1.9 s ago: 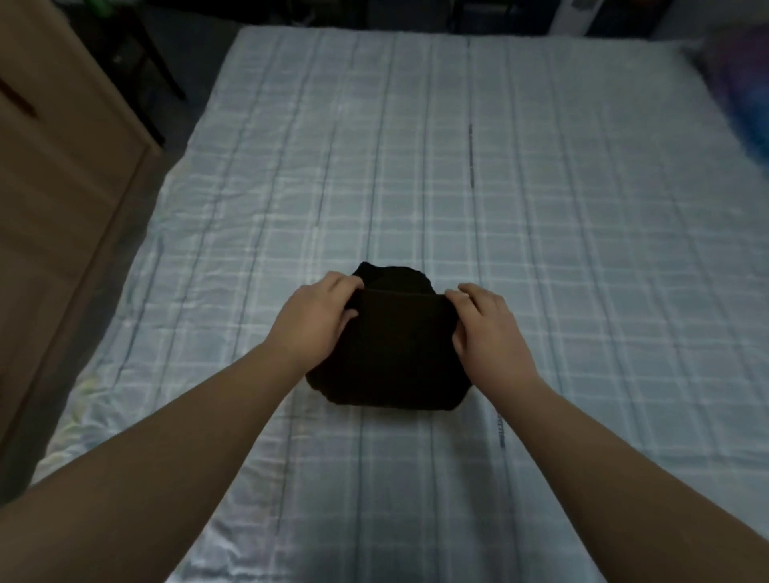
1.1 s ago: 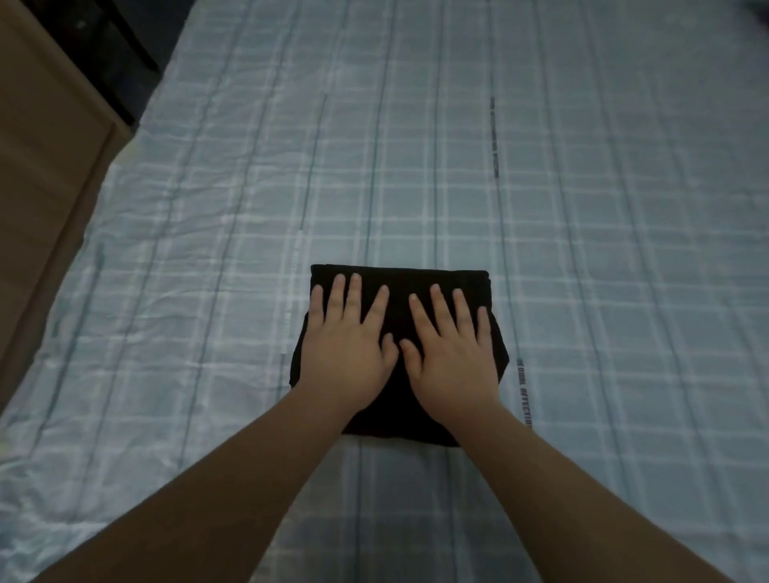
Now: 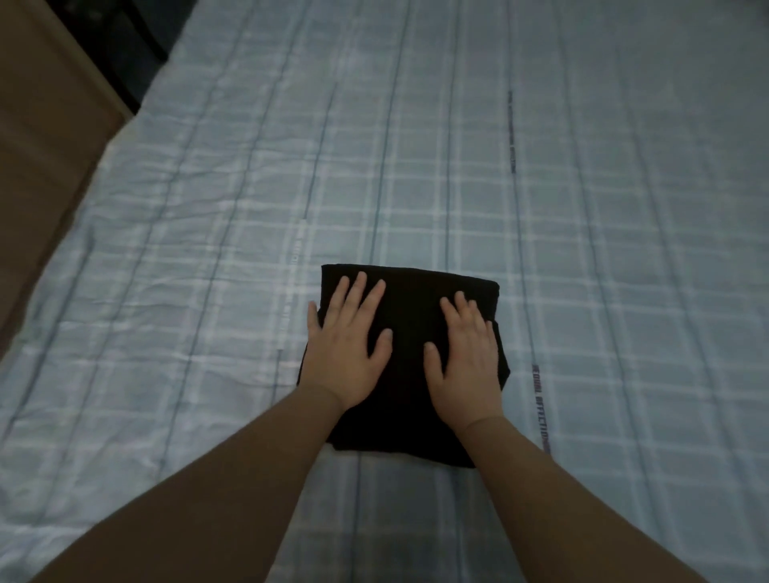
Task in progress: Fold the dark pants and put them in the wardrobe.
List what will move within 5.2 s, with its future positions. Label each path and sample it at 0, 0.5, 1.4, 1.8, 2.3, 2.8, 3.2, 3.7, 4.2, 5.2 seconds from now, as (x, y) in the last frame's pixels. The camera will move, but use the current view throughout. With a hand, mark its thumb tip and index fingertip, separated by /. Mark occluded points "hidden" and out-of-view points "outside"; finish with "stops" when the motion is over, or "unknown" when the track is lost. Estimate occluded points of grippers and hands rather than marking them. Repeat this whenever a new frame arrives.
left hand: (386, 327)/(376, 279) (375, 332)/(337, 286) unknown
right hand: (431, 340)/(447, 298) (428, 356)/(470, 310) unknown

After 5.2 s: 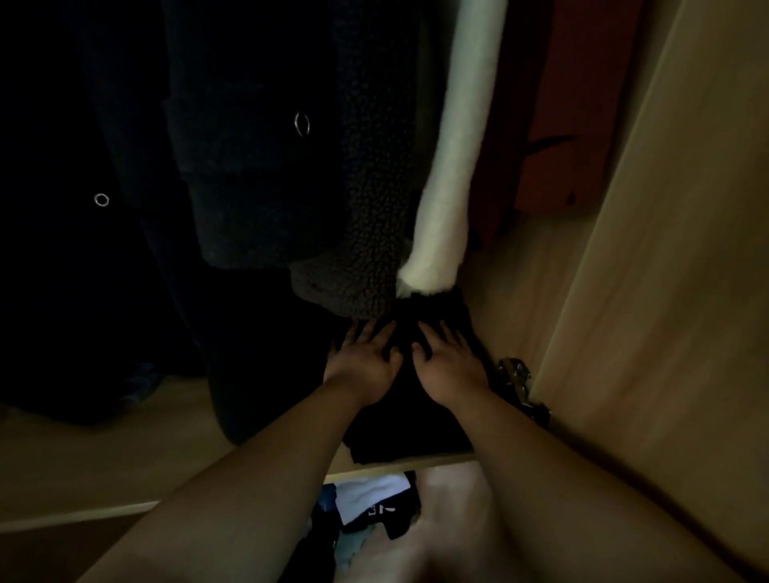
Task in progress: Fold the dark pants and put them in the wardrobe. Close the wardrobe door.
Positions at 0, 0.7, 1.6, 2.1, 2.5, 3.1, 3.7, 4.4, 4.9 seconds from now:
dark folded pants: (408, 382) (404, 369) (426, 395) (426, 395) hidden hidden hidden hidden hidden
wooden wardrobe door: (685, 301) (685, 301) (685, 301) (641, 345) (423, 371) (422, 274) (393, 308) outside outside
left hand: (396, 348)/(392, 318) (388, 397)/(375, 342) outside outside outside outside outside unknown
right hand: (415, 340)/(420, 316) (421, 385)/(430, 340) unknown

